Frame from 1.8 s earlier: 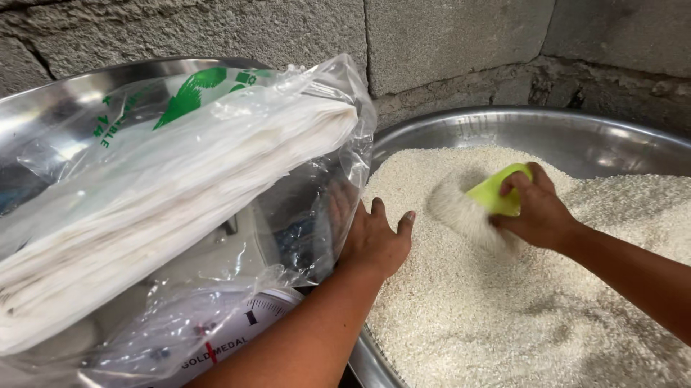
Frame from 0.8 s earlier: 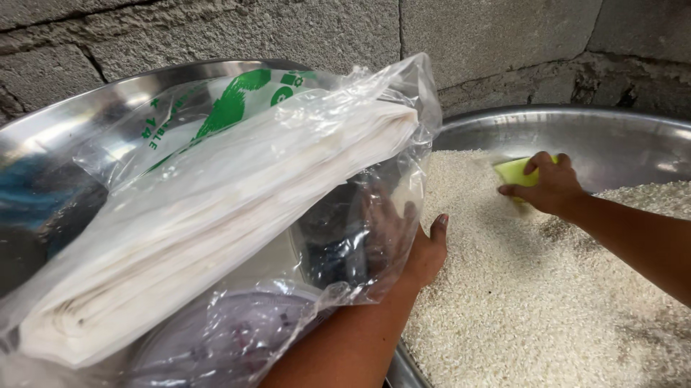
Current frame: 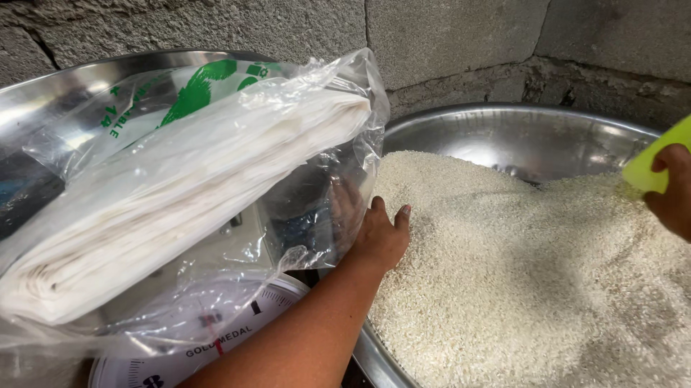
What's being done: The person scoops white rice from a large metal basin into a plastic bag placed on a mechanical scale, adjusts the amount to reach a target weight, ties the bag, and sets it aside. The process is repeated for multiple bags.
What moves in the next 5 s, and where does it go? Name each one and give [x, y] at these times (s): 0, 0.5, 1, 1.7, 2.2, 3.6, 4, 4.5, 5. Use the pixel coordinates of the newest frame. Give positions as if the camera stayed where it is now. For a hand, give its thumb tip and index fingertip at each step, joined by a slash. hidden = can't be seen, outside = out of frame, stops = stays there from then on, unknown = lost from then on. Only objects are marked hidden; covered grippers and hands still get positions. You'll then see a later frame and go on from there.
lime green plastic cup: [661, 162] [586, 214] [515, 195] [677, 222] [518, 204] [503, 158] [638, 161] [488, 182] [494, 141]
left hand: [407, 206]/[371, 195] [407, 207]/[373, 201] [409, 210]/[376, 204] [408, 209]/[378, 208] [408, 209]/[380, 209] [403, 202]/[376, 204] [403, 201]/[376, 202] [399, 189]/[368, 176] [391, 179]/[372, 175]
right hand: [628, 207]/[649, 175] [562, 235]/[590, 214] [504, 240]/[523, 197] [640, 259]/[683, 222] [506, 241]/[534, 204] [511, 215]/[524, 176] [617, 195]/[643, 162] [472, 194]/[500, 175] [492, 193]/[501, 157]

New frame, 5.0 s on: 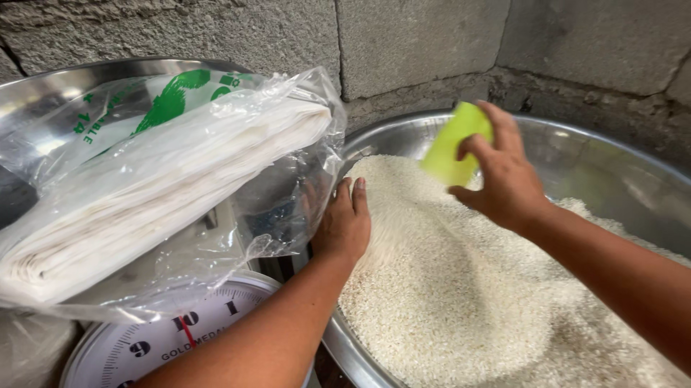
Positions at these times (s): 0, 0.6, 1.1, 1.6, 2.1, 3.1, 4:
lime green plastic cup: [457, 145] [638, 240] [563, 277] [472, 208] [660, 270] [445, 193] [561, 180]
left hand: [361, 182]/[345, 177] [384, 216]/[355, 206] [387, 224]/[359, 213] [398, 221]/[373, 203] [400, 230]/[369, 213] [382, 223]/[357, 213] [385, 228]/[358, 218]
right hand: [455, 194]/[463, 161] [615, 278]/[627, 239] [537, 276]/[571, 262] [464, 259]/[477, 219] [639, 311]/[656, 276] [437, 244]/[457, 201] [573, 211]/[561, 186]

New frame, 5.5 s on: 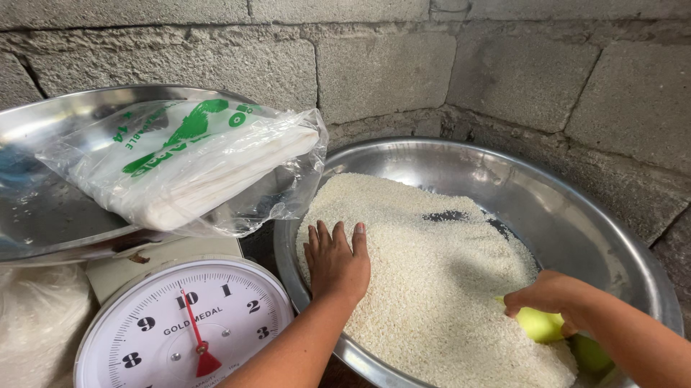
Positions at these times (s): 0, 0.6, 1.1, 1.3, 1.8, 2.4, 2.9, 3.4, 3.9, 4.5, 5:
lime green plastic cup: [537, 321] [524, 318] [432, 237] [389, 198] [532, 225] [477, 254] [362, 177] [451, 198] [511, 275] stops
green-printed pack of plastic bags: [200, 162] [200, 162] [200, 162] [200, 162] [200, 162] [200, 162] [200, 162] [200, 162] [200, 162] [200, 162] [206, 149]
left hand: [361, 228]/[337, 222] [363, 228]/[339, 222] [352, 223]/[334, 220] [350, 221]/[336, 218] [353, 224]/[336, 220] [340, 245]/[345, 214] [337, 247]/[340, 216] [358, 225]/[351, 235] [370, 239]/[361, 258] [404, 204]/[396, 200] [219, 160]/[211, 132]
right hand: [512, 315]/[523, 307] [499, 299]/[504, 307] [419, 227]/[433, 227] [377, 232]/[396, 201] [516, 256]/[528, 231] [458, 253]/[492, 252] [351, 197]/[373, 168] [429, 230]/[450, 205] [424, 222]/[428, 235] [368, 171]/[357, 158] [259, 154]/[238, 122]

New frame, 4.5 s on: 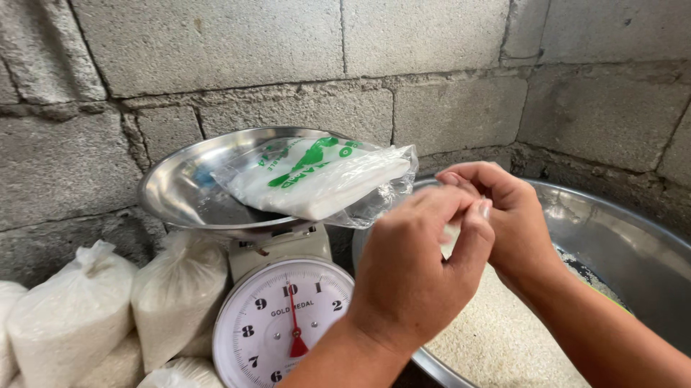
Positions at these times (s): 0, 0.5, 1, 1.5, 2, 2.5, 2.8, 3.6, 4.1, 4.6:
green-printed pack of plastic bags: [320, 176] [323, 172] [318, 172] [316, 170] [318, 175] [318, 174] [317, 174] [328, 173] [322, 171] [304, 175]
thin white plastic bag: hidden hidden hidden hidden hidden hidden hidden [338, 163] [347, 159] [416, 192]
left hand: [484, 215]/[477, 214] [358, 179]/[351, 161] [322, 173]/[329, 147] [319, 183]/[311, 135] [319, 184]/[308, 132] [320, 185]/[306, 135] [321, 186]/[305, 133] [381, 239]/[324, 178] [384, 232]/[322, 175] [368, 264]/[312, 171]
right hand: [449, 194]/[439, 184] [373, 177]/[361, 154] [352, 178]/[352, 168] [335, 148]/[338, 165] [314, 163]/[316, 164] [323, 176]/[317, 175] [327, 186]/[318, 178] [327, 127]/[332, 143] [345, 131]/[350, 124] [425, 134]/[419, 138]

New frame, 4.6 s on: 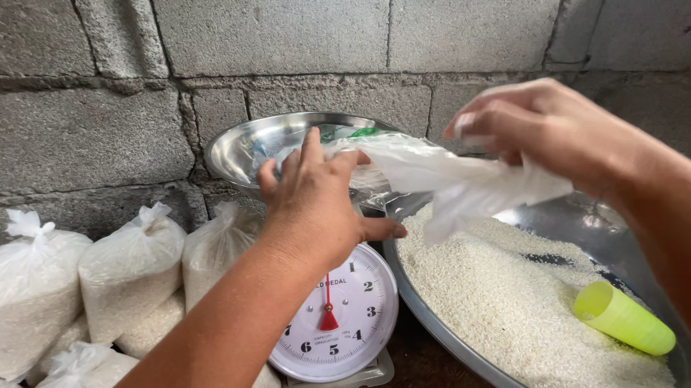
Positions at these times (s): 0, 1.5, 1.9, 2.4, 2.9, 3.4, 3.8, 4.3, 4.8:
green-printed pack of plastic bags: [351, 160] [400, 117] [483, 159] [474, 286] [423, 237] [427, 268] [438, 267] [526, 254] [572, 326]
thin white plastic bag: [459, 181] [521, 195] [617, 298] [549, 344] [478, 258] [512, 324] [553, 340] [591, 326] [651, 384]
left hand: [412, 240]/[364, 154] [423, 183]/[420, 161] [477, 150]/[421, 121] [428, 271]/[414, 212] [437, 264]/[408, 254] [432, 294]/[399, 258] [434, 282]/[417, 236] [504, 250]/[480, 204] [465, 265]/[438, 244]
right hand: [475, 126]/[466, 131] [447, 168]/[438, 166] [492, 238]/[486, 236] [488, 264]/[473, 263] [456, 215]/[441, 211] [455, 235]/[471, 249] [491, 247]/[487, 275] [557, 267]/[538, 272] [631, 305]/[612, 318]

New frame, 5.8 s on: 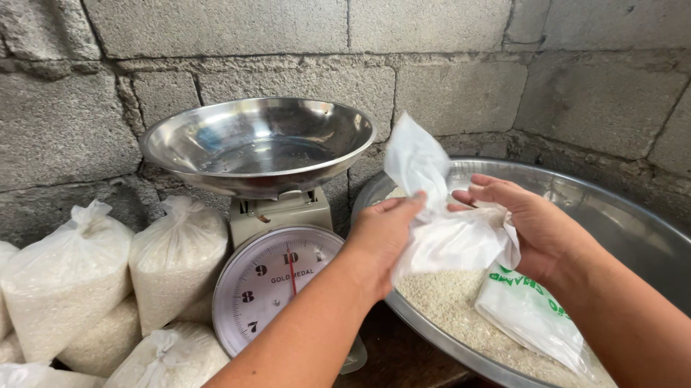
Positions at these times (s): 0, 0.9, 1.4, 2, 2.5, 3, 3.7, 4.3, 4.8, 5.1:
thin white plastic bag: [443, 216] [453, 270] [476, 278] [484, 219] [505, 229] [489, 246] [472, 254] [482, 230] [455, 227] [450, 244]
left hand: [424, 195]/[431, 202] [399, 159]/[391, 166] [434, 158]/[443, 167] [434, 137]/[428, 150] [443, 149]/[455, 174] [429, 183]/[442, 208] [410, 176]/[448, 204] [374, 176]/[409, 192] [369, 186]/[392, 220] [391, 242]/[377, 247]
right hand: [473, 187]/[467, 183] [486, 223]/[454, 192] [457, 159]/[446, 165] [453, 142]/[449, 156] [488, 124]/[468, 155] [520, 162]/[500, 183] [525, 195]/[503, 210] [524, 193]/[494, 222] [510, 168]/[488, 204] [482, 202]/[494, 231]

